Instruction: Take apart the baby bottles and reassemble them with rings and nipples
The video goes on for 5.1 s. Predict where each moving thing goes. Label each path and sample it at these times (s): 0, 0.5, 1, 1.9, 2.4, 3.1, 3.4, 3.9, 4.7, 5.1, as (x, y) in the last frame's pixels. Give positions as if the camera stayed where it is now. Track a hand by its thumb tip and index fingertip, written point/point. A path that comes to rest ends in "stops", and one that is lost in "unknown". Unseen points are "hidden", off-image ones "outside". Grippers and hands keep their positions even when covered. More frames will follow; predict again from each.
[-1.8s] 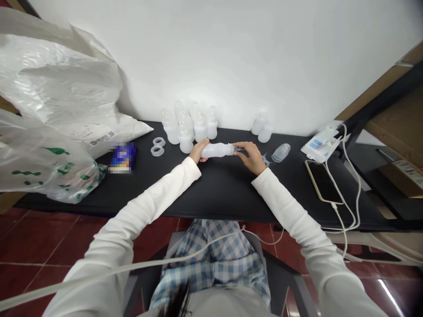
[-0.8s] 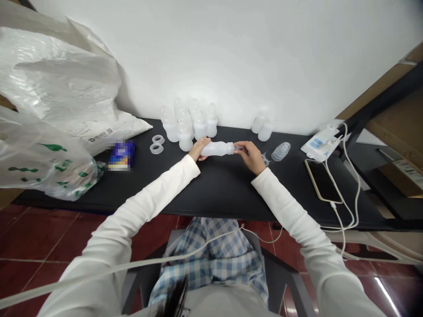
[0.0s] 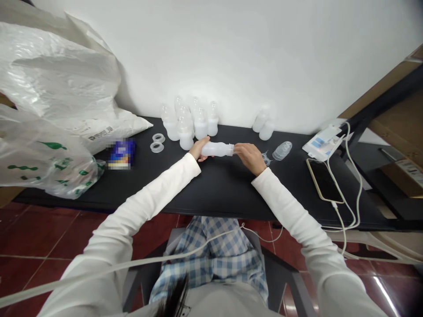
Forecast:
frosted baby bottle: (214, 150) (219, 147) (214, 150) (215, 149) (214, 151) (221, 149) (219, 148) (222, 147) (219, 144) (220, 152)
clear dome cap: (285, 148) (285, 148) (285, 148) (285, 148) (285, 148) (285, 148) (285, 148) (285, 148) (272, 137) (243, 151)
left hand: (210, 134)/(213, 145) (219, 143)/(216, 144) (214, 136)/(214, 146) (216, 137)/(213, 145) (212, 134)/(216, 148) (222, 157)/(223, 141) (220, 158)/(222, 140) (216, 150)/(223, 145) (220, 151)/(219, 137) (226, 158)/(222, 149)
right hand: (236, 151)/(232, 152) (238, 147)/(237, 144) (234, 152)/(234, 152) (235, 151)/(235, 148) (236, 154)/(232, 159) (239, 147)/(237, 148) (233, 154)/(234, 144) (243, 148)/(241, 143) (283, 129)/(273, 133) (250, 146)/(242, 144)

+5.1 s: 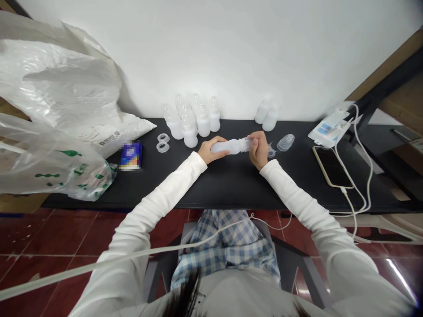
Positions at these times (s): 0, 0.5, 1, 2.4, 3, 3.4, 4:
frosted baby bottle: (225, 147) (226, 148) (232, 150) (213, 134) stops
screw ring with fitted nipple: (241, 145) (240, 146) (244, 148) (212, 121) stops
clear dome cap: (247, 144) (245, 146) (248, 148) (212, 112) stops
white screw ring: (163, 147) (163, 147) (163, 147) (163, 147) (206, 157) (235, 141) (235, 136)
clear silicone nipple: (267, 148) (267, 148) (267, 148) (247, 139) (236, 143) (243, 135) (241, 140)
left hand: (231, 152)/(226, 144) (229, 142)/(222, 146) (235, 157)/(234, 143) (201, 152)/(198, 141) (209, 161)/(208, 156) (235, 146)/(238, 142) (229, 131)/(228, 136)
right hand: (254, 138)/(246, 137) (244, 137)/(239, 141) (245, 136)/(241, 145) (249, 144)/(244, 130) (233, 145)/(241, 139) (242, 134)/(242, 128) (241, 136)/(243, 136)

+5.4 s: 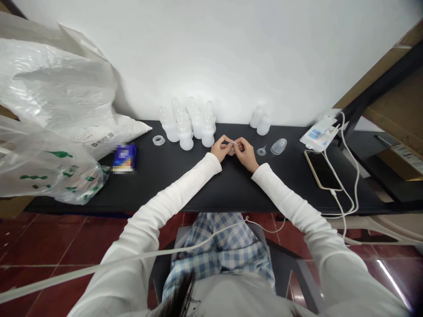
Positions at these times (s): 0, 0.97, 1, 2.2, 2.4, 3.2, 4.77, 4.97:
white screw ring: (231, 144) (231, 143) (231, 143) (232, 144) (232, 144) (233, 143) (269, 126) (247, 131)
clear silicone nipple: (232, 150) (232, 148) (232, 148) (232, 149) (232, 150) (233, 146) (272, 128) (252, 131)
frosted baby bottle: (264, 125) (264, 125) (264, 125) (264, 125) (264, 125) (264, 125) (248, 129) (233, 141)
left hand: (237, 145)/(230, 144) (232, 148)/(227, 143) (232, 148)/(227, 143) (235, 143)/(229, 144) (235, 144)/(230, 145) (236, 146)/(229, 144) (251, 137)/(247, 129) (233, 148)/(230, 136)
right hand: (232, 143)/(234, 147) (231, 144)/(230, 142) (231, 143)/(231, 142) (232, 143)/(235, 145) (231, 143)/(236, 147) (230, 144)/(234, 142) (268, 125)/(268, 124) (252, 131)/(252, 129)

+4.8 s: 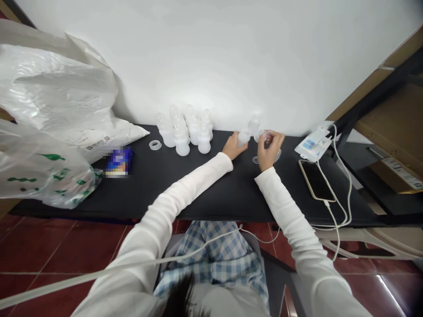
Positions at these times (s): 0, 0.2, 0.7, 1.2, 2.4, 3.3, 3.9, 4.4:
white screw ring: (262, 136) (242, 139) (232, 148) (231, 153) (230, 152) (233, 158) (228, 157) (228, 158)
clear silicone nipple: (266, 137) (247, 139) (238, 148) (236, 153) (236, 153) (237, 158) (233, 157) (234, 158)
frosted baby bottle: (243, 137) (228, 148) (216, 149) (214, 155) (215, 153) (218, 157) (213, 156) (214, 158)
left hand: (247, 145)/(243, 137) (229, 155)/(226, 143) (220, 156)/(213, 142) (215, 149)/(212, 150) (215, 152)/(212, 148) (219, 165)/(220, 151) (213, 147)/(213, 153) (214, 148)/(213, 152)
right hand: (262, 134)/(263, 133) (247, 140)/(247, 138) (236, 152)/(237, 147) (236, 157)/(232, 162) (228, 160)/(228, 147) (235, 150)/(235, 166) (226, 161)/(224, 153) (227, 160)/(225, 153)

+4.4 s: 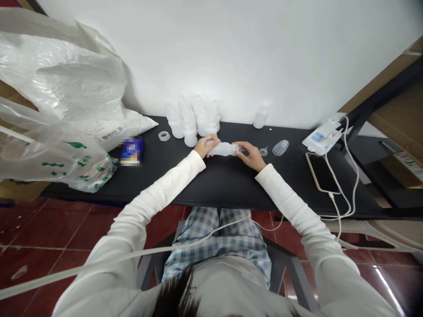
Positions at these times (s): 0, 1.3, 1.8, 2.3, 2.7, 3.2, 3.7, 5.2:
white screw ring: (235, 150) (239, 146) (239, 148) (239, 143) (237, 145) (235, 141) (235, 141) (237, 145)
clear silicone nipple: (241, 150) (244, 147) (243, 149) (245, 144) (242, 145) (242, 139) (243, 141) hidden
clear dome cap: (282, 147) (282, 147) (282, 147) (282, 147) (282, 147) (279, 146) (270, 134) (241, 144)
left hand: (221, 140)/(220, 144) (226, 154)/(226, 138) (223, 149)/(227, 145) (221, 146)/(226, 143) (222, 149)/(223, 139) (222, 148)/(221, 137) (224, 149)/(223, 137) (229, 154)/(227, 141)
right hand: (234, 151)/(231, 145) (236, 149)/(235, 140) (241, 142)/(241, 157) (245, 135)/(238, 151) (240, 143)/(236, 142) (275, 128)/(276, 130) (273, 128)/(270, 128) (242, 133)/(244, 142)

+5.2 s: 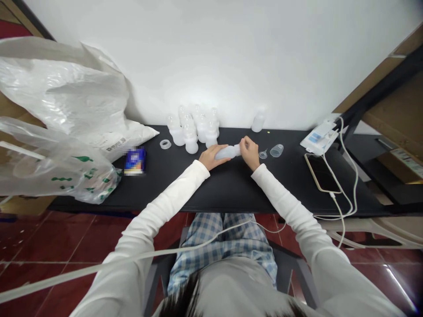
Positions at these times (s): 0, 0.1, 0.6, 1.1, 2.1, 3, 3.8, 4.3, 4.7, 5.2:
white screw ring: (237, 150) (238, 149) (237, 134) (228, 118) stops
clear silicone nipple: hidden hidden (240, 130) (229, 111) stops
frosted baby bottle: (225, 153) (227, 152) (230, 144) (227, 127) stops
clear dome cap: (241, 149) (242, 148) (241, 129) (229, 110) stops
white screw ring: (165, 144) (165, 144) (165, 144) (164, 143) (234, 161) (233, 140) stops
clear silicone nipple: (263, 155) (263, 155) (263, 155) (263, 155) (261, 152) (238, 144) (236, 144) (232, 144) stops
left hand: (229, 158)/(227, 146) (229, 158)/(227, 145) (227, 156)/(226, 141) (180, 150)/(181, 145) (237, 164)/(236, 158) (227, 136)/(229, 140) (234, 135)/(231, 139) (236, 140)/(231, 140) stops
right hand: (241, 137)/(244, 147) (241, 137)/(244, 146) (228, 143)/(236, 131) (220, 130)/(230, 117) (258, 155)/(257, 150) (239, 141)/(239, 140) (235, 137)/(238, 136) (233, 138)/(233, 142) stops

